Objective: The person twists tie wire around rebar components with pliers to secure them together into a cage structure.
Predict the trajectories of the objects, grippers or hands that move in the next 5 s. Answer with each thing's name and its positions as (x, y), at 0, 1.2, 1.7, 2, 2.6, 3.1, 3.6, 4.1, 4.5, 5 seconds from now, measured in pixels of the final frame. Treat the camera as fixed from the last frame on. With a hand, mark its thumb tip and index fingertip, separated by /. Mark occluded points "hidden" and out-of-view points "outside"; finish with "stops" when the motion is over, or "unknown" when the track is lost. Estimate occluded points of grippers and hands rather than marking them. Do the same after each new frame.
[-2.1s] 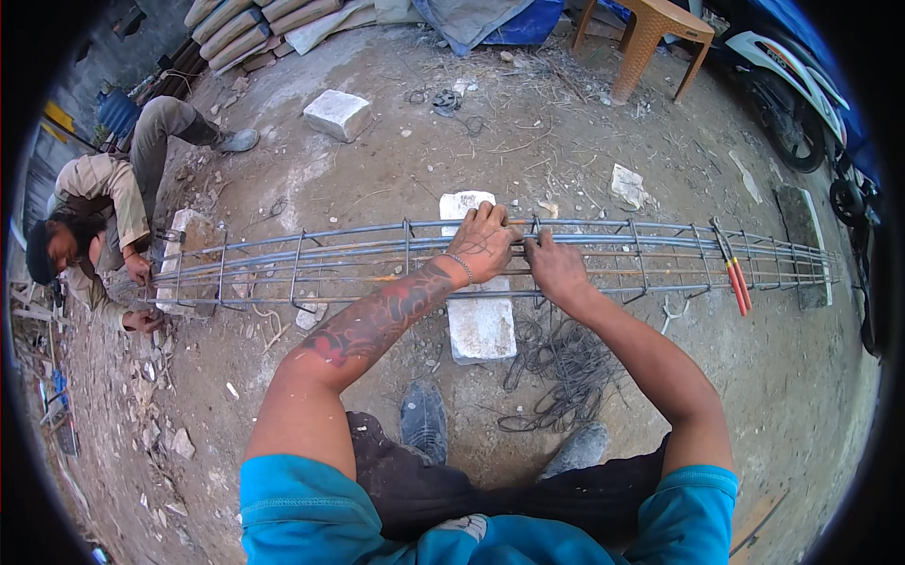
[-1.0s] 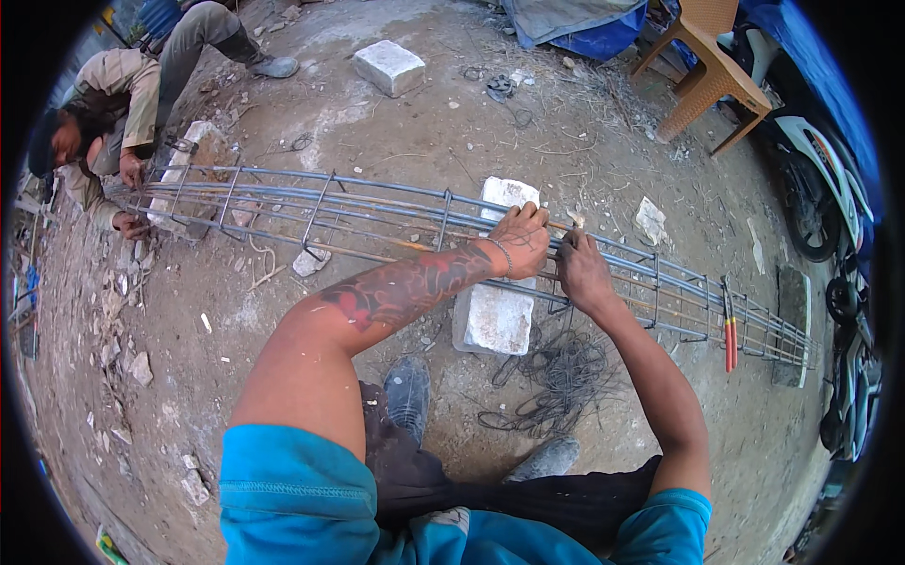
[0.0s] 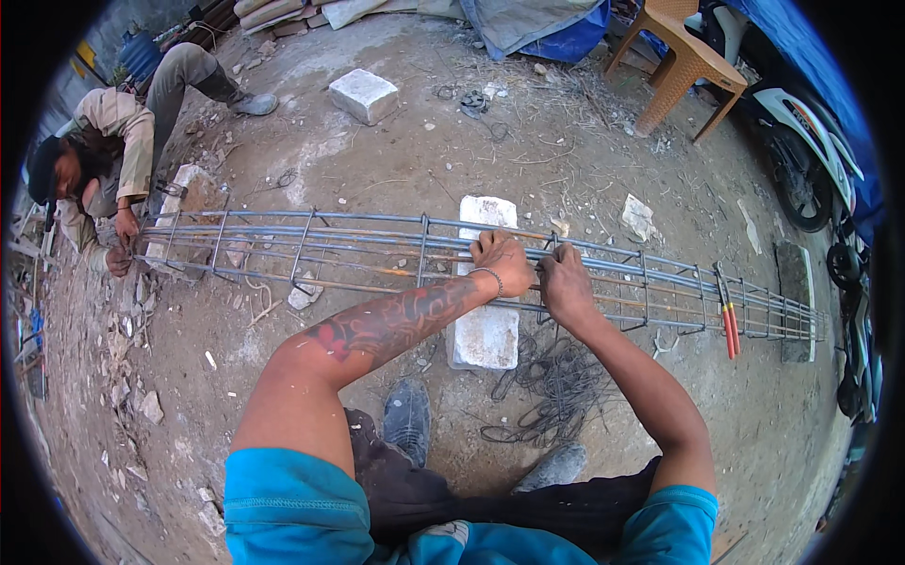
left hand: (524, 272)/(515, 262) (532, 271)/(529, 262) (536, 273)/(532, 265) (537, 260)/(530, 259) (538, 258)/(537, 255) (545, 254)/(544, 252) stops
right hand: (546, 274)/(546, 267) (534, 266)/(541, 263) (547, 258)/(553, 257) (552, 258)/(554, 260) (549, 277)/(560, 269) (545, 277)/(558, 271) (550, 278)/(558, 270) (548, 278)/(559, 270) (558, 304)/(561, 294) (566, 290)/(549, 283)

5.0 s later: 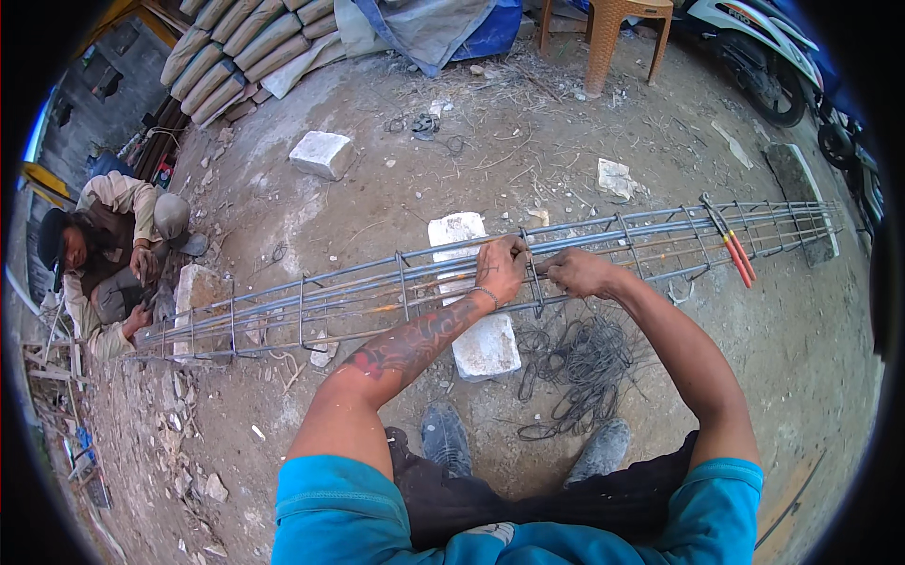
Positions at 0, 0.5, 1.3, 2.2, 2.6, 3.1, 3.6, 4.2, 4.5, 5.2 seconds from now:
red-handled pliers: (731, 239) (731, 239) (731, 239) (731, 239) (731, 239) (731, 239) (731, 239) (725, 215) (638, 257) (610, 281)
looped length of tie wire: (554, 271) (603, 257) (577, 204) (546, 196) (494, 200) (470, 298) (447, 291) (462, 301) (475, 296) (537, 299)
left hand: (526, 254)/(521, 254) (534, 262)/(529, 259) (549, 239)/(538, 246) (545, 235)/(538, 253) (525, 242)/(524, 262) (512, 258)/(527, 269) (496, 259)/(511, 271) (504, 256)/(518, 268) (519, 253)/(529, 268) (530, 257)/(544, 271)
right hand: (552, 278)/(536, 275) (536, 228)/(544, 235) (533, 273)/(555, 263) (559, 271)/(537, 249) (548, 273)/(545, 266) (547, 271)/(549, 264) (726, 219)/(740, 209) (724, 223)/(724, 223) (650, 262)/(643, 260) (623, 278)/(628, 281)

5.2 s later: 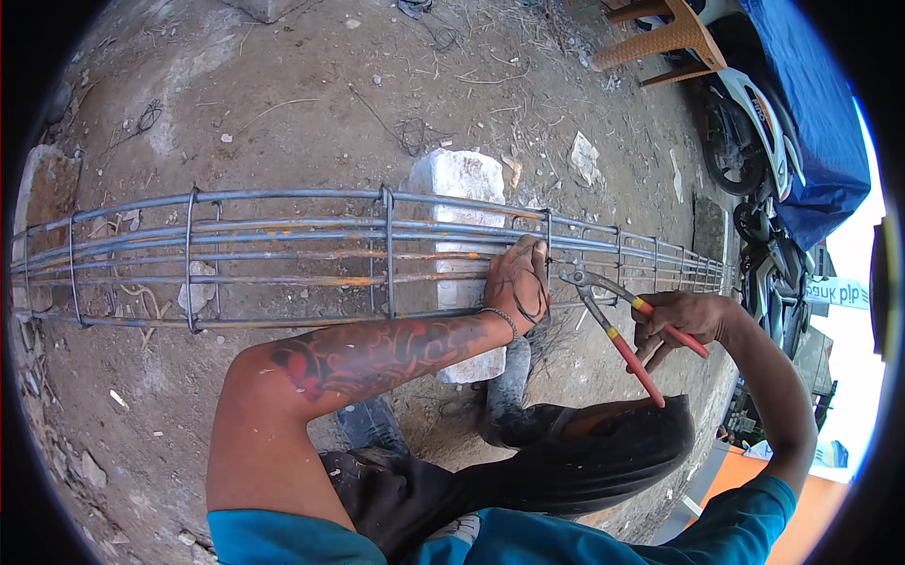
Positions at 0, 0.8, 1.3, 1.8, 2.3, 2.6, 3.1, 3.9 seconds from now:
red-handled pliers: (624, 316) (624, 285) (618, 276) (621, 276) (631, 282) (632, 295) (627, 271) (626, 274)
looped length of tie wire: (530, 294) (535, 303) (546, 317) (581, 268) (623, 182) (567, 320) (606, 382) (574, 343)
left hand: (545, 249)/(540, 260) (543, 252)/(537, 258) (532, 306)/(545, 271) (617, 290)/(615, 269) (636, 304)/(634, 287) (631, 297)/(630, 275) (658, 392)/(668, 379) (612, 346)/(629, 322)
right hand: (644, 327)/(639, 325) (641, 288)/(632, 289) (642, 289)/(640, 272) (649, 307)/(666, 252) (658, 291)/(658, 272) (646, 344)/(647, 333) (657, 283)/(653, 265) (644, 293)/(648, 294)

